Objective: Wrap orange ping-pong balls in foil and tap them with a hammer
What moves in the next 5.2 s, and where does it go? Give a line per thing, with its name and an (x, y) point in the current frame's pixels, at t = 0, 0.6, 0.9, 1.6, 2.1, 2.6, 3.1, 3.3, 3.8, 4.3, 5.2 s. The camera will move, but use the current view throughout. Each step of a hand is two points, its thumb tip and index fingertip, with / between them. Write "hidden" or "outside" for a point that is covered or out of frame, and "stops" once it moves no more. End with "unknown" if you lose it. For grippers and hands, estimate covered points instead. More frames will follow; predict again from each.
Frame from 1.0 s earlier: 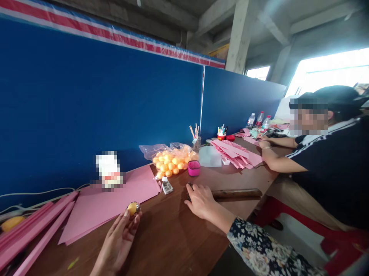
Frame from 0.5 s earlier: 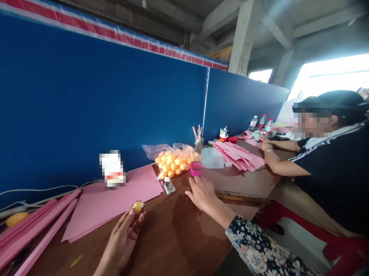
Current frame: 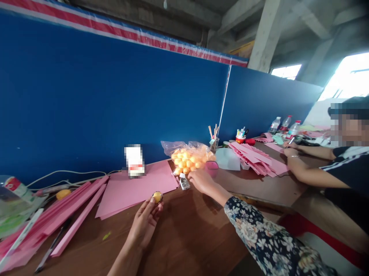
right hand: (191, 179)/(191, 180) (182, 181)/(184, 181) (183, 182)/(185, 181) (183, 174)/(181, 177) (164, 188)/(162, 191) (165, 195)/(163, 195) (167, 198)/(162, 198) (168, 196)/(164, 196) stops

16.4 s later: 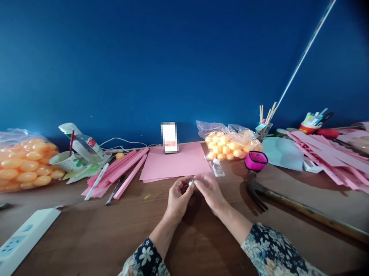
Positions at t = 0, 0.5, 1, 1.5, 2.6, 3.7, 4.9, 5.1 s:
orange ping-pong ball with silver covering: (191, 182) (191, 181) (193, 184) (192, 185) (191, 185) (195, 186) stops
claw hammer with wooden handle: (299, 207) (299, 207) (299, 207) (306, 213) (258, 226) (243, 228) (242, 230) (239, 228)
left hand: (194, 184)/(192, 178) (192, 182)/(191, 177) (192, 183)/(191, 175) (198, 190)/(191, 175) (197, 189)/(190, 176) (201, 192)/(196, 177) (203, 195)/(198, 182) (203, 195)/(199, 182)
right hand: (195, 180)/(195, 178) (196, 178)/(194, 178) (260, 202)/(255, 194) (290, 206)/(278, 195) (255, 238)/(247, 227) (229, 220)/(224, 218) (227, 218)/(221, 214) (226, 218)/(220, 216)

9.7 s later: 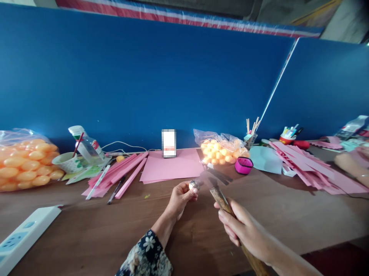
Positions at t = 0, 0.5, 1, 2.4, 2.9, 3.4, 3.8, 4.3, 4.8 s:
left hand: (197, 189)/(196, 185) (198, 190)/(194, 178) (198, 190)/(192, 176) (199, 192)/(193, 181) (200, 192)/(195, 180) (199, 191)/(194, 180) (199, 191)/(196, 179) (200, 191)/(198, 181) (201, 193)/(197, 183)

